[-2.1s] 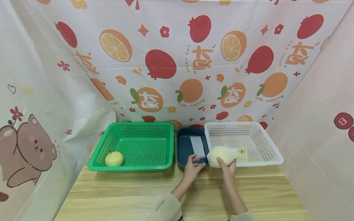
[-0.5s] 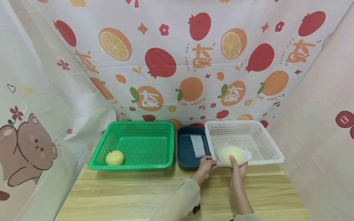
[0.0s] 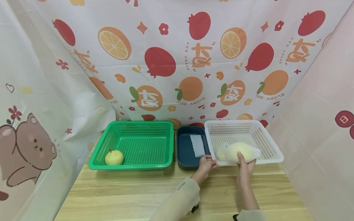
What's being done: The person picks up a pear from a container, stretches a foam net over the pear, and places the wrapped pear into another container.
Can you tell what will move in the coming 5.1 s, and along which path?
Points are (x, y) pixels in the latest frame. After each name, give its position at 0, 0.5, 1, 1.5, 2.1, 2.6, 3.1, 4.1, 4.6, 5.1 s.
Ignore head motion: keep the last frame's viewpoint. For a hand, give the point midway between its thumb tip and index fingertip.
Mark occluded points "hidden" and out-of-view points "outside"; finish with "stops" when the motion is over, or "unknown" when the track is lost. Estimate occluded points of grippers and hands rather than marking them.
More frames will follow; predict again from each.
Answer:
yellow pear in white foam net: (242, 152) (256, 148) (265, 147) (266, 146) (265, 142) (257, 147) (255, 149) (256, 151) stops
right hand: (236, 151) (252, 147) (260, 145) (261, 143) (261, 142) (252, 149) (249, 151) (252, 153) (242, 153) (219, 156)

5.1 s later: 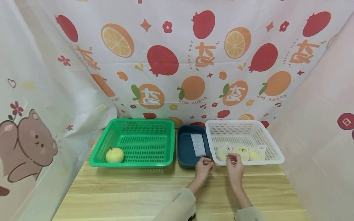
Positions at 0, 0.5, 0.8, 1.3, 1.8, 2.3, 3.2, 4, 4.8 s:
yellow pear: (114, 156) (114, 156) (114, 156) (114, 156) (115, 156) (115, 155) (117, 152) (120, 149) (143, 136)
left hand: (203, 163) (174, 165) (145, 163) (113, 159) (108, 157) (106, 157) (106, 151) (110, 148) (133, 135)
right hand: (220, 157) (193, 160) (180, 161) (168, 162) (162, 161) stops

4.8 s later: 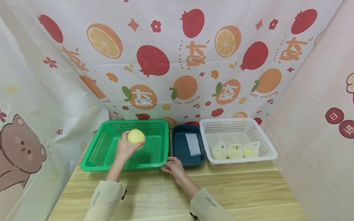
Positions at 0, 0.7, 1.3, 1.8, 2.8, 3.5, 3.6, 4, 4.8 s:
yellow pear: (136, 138) (169, 154) (183, 166) (188, 174) (189, 183) stops
left hand: (126, 137) (160, 152) (173, 165) (178, 175) (179, 185) (179, 186) (179, 186) (178, 183) (164, 160)
right hand: (156, 161) (167, 153) (178, 165) (181, 174) (180, 184) (179, 185) (179, 185) (179, 185) (180, 182)

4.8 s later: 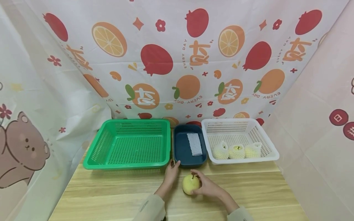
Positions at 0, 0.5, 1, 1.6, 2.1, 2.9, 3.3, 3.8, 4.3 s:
white foam net sleeve: (195, 144) (195, 144) (195, 144) (195, 144) (194, 144) (193, 146) (193, 145) (188, 145) (186, 143)
right hand: (182, 181) (186, 173) (187, 158) (183, 152) (182, 153) (183, 156) (181, 155) (185, 150) (184, 151)

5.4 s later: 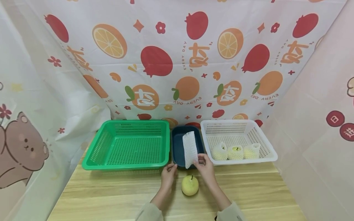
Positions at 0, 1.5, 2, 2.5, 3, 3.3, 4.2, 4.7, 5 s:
white foam net sleeve: (190, 149) (186, 162) (188, 166) (193, 171) (192, 177) (191, 181) (191, 185) stops
left hand: (166, 165) (175, 164) (178, 164) (183, 167) (177, 170) (175, 175) (174, 176) stops
right hand: (186, 160) (184, 164) (184, 164) (190, 164) (190, 168) (188, 173) (188, 176) stops

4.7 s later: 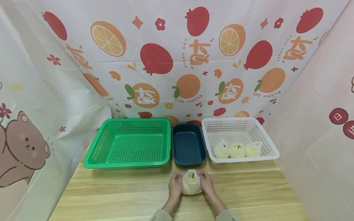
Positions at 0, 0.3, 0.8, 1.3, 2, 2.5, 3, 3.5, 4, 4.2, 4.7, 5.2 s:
yellow pear: (191, 184) (191, 184) (191, 184) (191, 184) (190, 185) (190, 180) (185, 164) (187, 162) (189, 160) (189, 160) (187, 159) (191, 162)
white foam net sleeve: (191, 184) (192, 184) (191, 184) (190, 185) (191, 185) (190, 178) (185, 161) (187, 160) (189, 158) (189, 158) (187, 158) (191, 161)
left hand: (173, 176) (173, 176) (173, 177) (170, 179) (179, 184) (179, 179) (173, 161) (177, 160) (179, 160) (178, 160) (173, 161) (174, 163)
right hand: (189, 175) (189, 175) (189, 177) (190, 178) (190, 179) (190, 176) (187, 166) (184, 166) (186, 163) stops

